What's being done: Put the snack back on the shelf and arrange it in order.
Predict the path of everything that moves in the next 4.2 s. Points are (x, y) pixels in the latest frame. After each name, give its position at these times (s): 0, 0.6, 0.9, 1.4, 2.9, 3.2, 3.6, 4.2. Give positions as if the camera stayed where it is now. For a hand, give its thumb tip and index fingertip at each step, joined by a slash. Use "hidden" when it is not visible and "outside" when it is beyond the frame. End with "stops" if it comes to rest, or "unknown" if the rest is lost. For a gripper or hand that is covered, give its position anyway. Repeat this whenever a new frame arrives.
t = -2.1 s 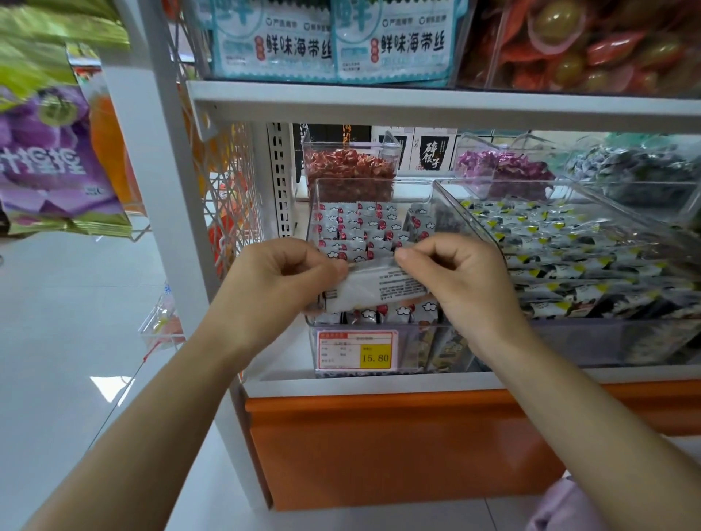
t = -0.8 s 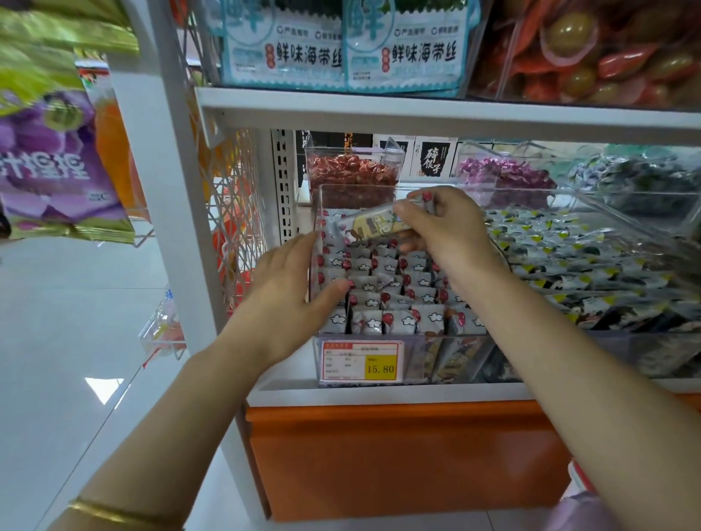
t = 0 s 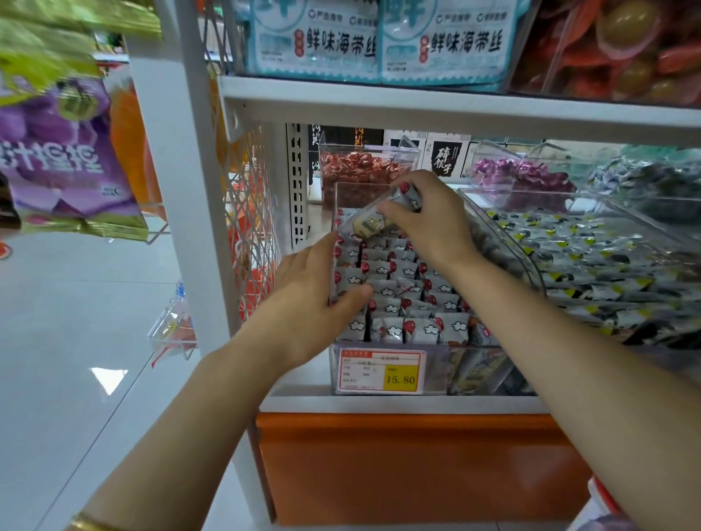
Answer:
white and yellow cartoon snack bar: (376, 218) (368, 223) (363, 224) hidden hidden hidden hidden hidden
left hand: (369, 282)/(339, 220) (371, 284)/(339, 220) (372, 286)/(339, 221) (371, 288)/(340, 222) (317, 245)/(336, 256) (322, 249)/(339, 251) (322, 260)/(331, 261) (317, 261)/(329, 264)
right hand: (381, 198)/(389, 186) (368, 202)/(374, 195) (353, 215)/(364, 205) (343, 244)/(350, 254) (450, 275)/(441, 262) (450, 277)/(447, 270) (449, 265)/(446, 263) (458, 248)/(449, 255)

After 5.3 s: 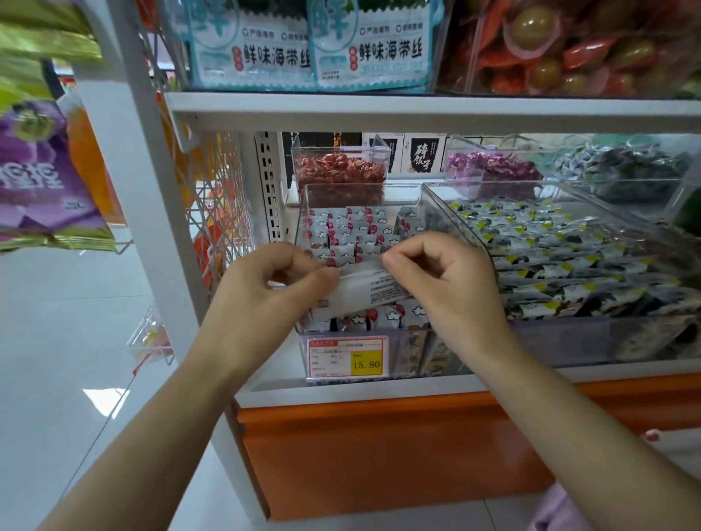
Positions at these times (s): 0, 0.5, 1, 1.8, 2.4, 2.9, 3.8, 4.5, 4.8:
white and yellow cartoon snack bar: (359, 290) (360, 287) (348, 270) (329, 220) hidden hidden hidden hidden hidden
white and yellow cartoon snack bar: hidden hidden hidden hidden hidden (352, 194) (339, 251) (361, 246) (354, 257)
left hand: (334, 267)/(329, 280) (339, 279)/(337, 262) (307, 253)/(319, 250) (327, 270)/(299, 222) (334, 278)/(305, 216) (300, 249)/(281, 208) (273, 240)/(290, 278) (311, 266)/(324, 275) (312, 262)/(314, 241)
right hand: (382, 257)/(378, 266) (390, 258)/(383, 267) (396, 261)/(373, 260) (317, 213)/(330, 202) (318, 220)/(318, 221) (386, 167)/(386, 170) (392, 261)/(391, 246) (414, 247)/(404, 228) (411, 234)/(403, 249)

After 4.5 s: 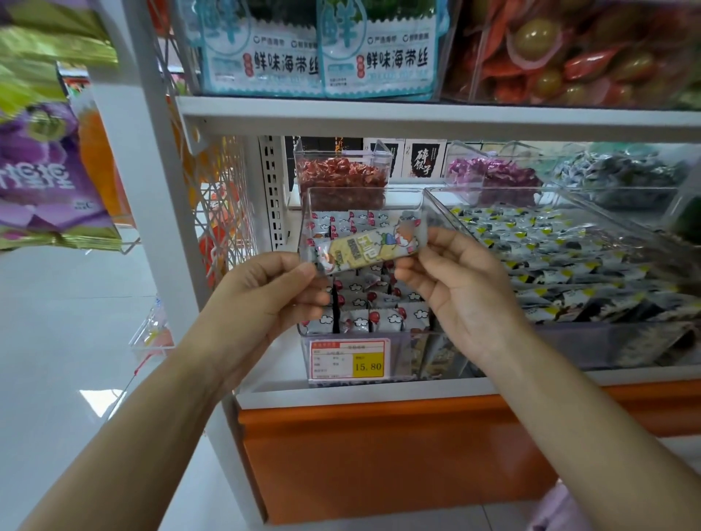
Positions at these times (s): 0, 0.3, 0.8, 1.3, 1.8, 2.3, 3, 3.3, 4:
white and yellow cartoon snack bar: (364, 249) (357, 259) (362, 272) (365, 292) (351, 299) (364, 289) (348, 248) (354, 202) hidden
left hand: (314, 268)/(326, 277) (315, 264)/(317, 243) (326, 272)/(332, 238) (346, 280)/(335, 277) (324, 268)/(320, 291) (339, 286)/(340, 255) (318, 243)/(310, 215) (334, 264)/(302, 210) (338, 275)/(305, 210)
right hand: (416, 251)/(406, 232) (413, 237)/(405, 252) (394, 257)/(386, 248) (391, 254)/(387, 271) (382, 261)/(376, 274) (394, 263)/(388, 271) (372, 257)/(372, 223) (365, 188)/(381, 183) (328, 196)/(320, 202)

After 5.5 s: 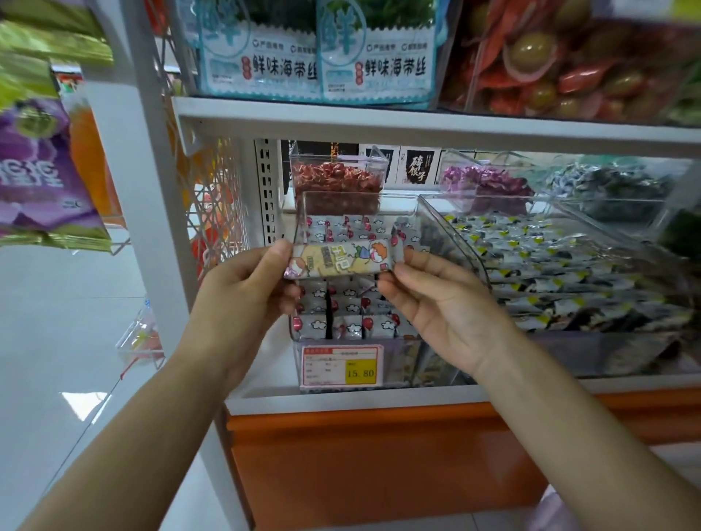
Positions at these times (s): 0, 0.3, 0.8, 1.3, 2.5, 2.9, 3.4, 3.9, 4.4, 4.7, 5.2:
white and yellow cartoon snack bar: (342, 258) (346, 257) (365, 265) (363, 275) (368, 292) (354, 266) (408, 221) (394, 204) (342, 205) (325, 203) hidden
left hand: (285, 240)/(312, 262) (288, 248)/(310, 266) (319, 279)/(335, 239) (327, 274)/(338, 237) (357, 298)/(354, 266) (332, 264)/(326, 235) (379, 270)/(352, 216) (369, 231)/(330, 227) (378, 247)/(345, 239) (347, 255)/(321, 207) (331, 258)/(302, 207)
right hand: (389, 274)/(387, 258) (395, 270)/(392, 253) (414, 244)/(417, 258) (395, 259)/(390, 259) (394, 260)/(389, 277) (400, 269)/(382, 247) (427, 211)/(438, 201) (410, 187)/(424, 185) (347, 184)/(363, 180) (312, 203)/(321, 194) (316, 209)/(307, 218)

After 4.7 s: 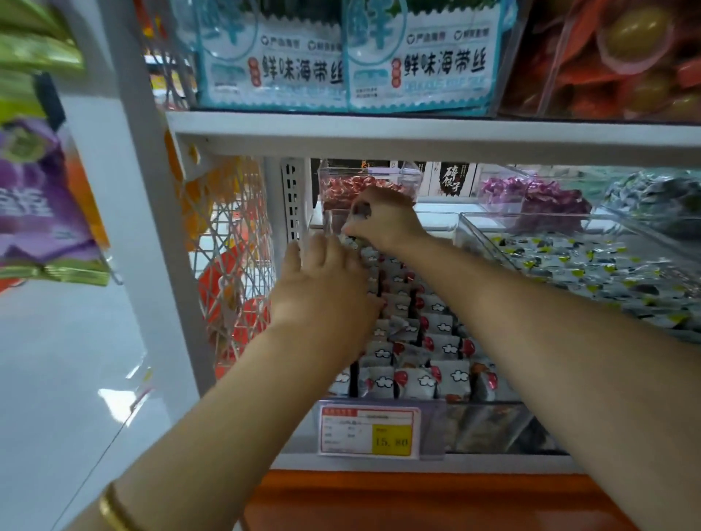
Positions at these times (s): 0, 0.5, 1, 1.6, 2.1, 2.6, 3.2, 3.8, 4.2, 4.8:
white and yellow cartoon snack bar: hidden hidden (345, 235) (420, 312) (397, 305) (416, 317) (428, 344) (411, 360) (423, 359) (453, 232)
left hand: (379, 288)/(350, 232) (361, 292)/(328, 232) (358, 291)/(333, 233) (367, 298)/(371, 300) (320, 272)/(337, 309) (367, 302)/(380, 289) (388, 331)/(397, 310) (380, 326)/(369, 342) (388, 334)/(393, 327) (419, 250)/(411, 254)
right hand: (340, 225)/(351, 215) (345, 230)/(336, 239) (343, 209)/(347, 215) (481, 292)/(478, 300) (466, 333)/(450, 309) (471, 310)/(462, 312) (460, 308)/(448, 326) (441, 324)/(431, 338) (461, 337)/(435, 352) (469, 211)/(470, 222)

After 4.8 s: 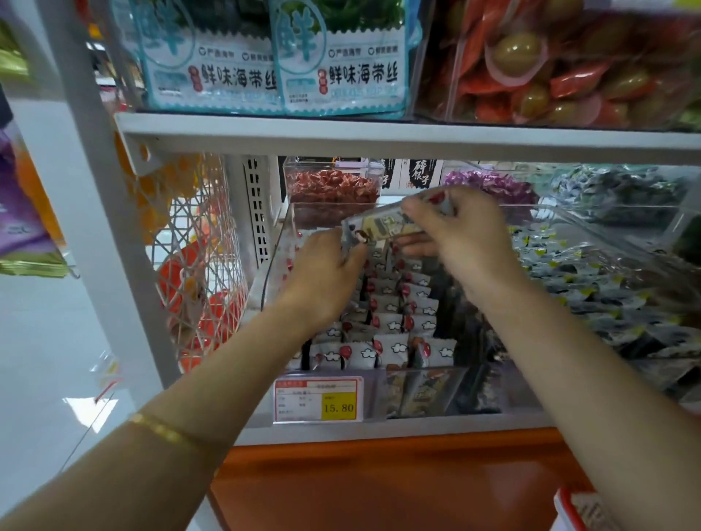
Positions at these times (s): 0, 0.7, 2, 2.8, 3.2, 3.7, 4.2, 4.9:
white and yellow cartoon snack bar: (392, 221) (352, 193) hidden hidden hidden hidden hidden hidden
white and yellow cartoon snack bar: hidden hidden hidden (367, 292) (357, 295) (351, 291) (355, 309) (354, 348)
left hand: (365, 238)/(360, 242) (361, 243)/(318, 237) (311, 314)/(293, 256) (311, 318)/(310, 271) (301, 289)/(312, 325) (269, 277)/(295, 320) (300, 309)/(315, 272) (326, 317)/(315, 339)
right hand: (405, 202)/(407, 212) (352, 178)/(365, 179) (369, 296)/(347, 287) (410, 257)/(407, 269) (423, 275)/(410, 266) (415, 282)/(408, 288) (399, 296)/(388, 275) (376, 301)/(368, 313)

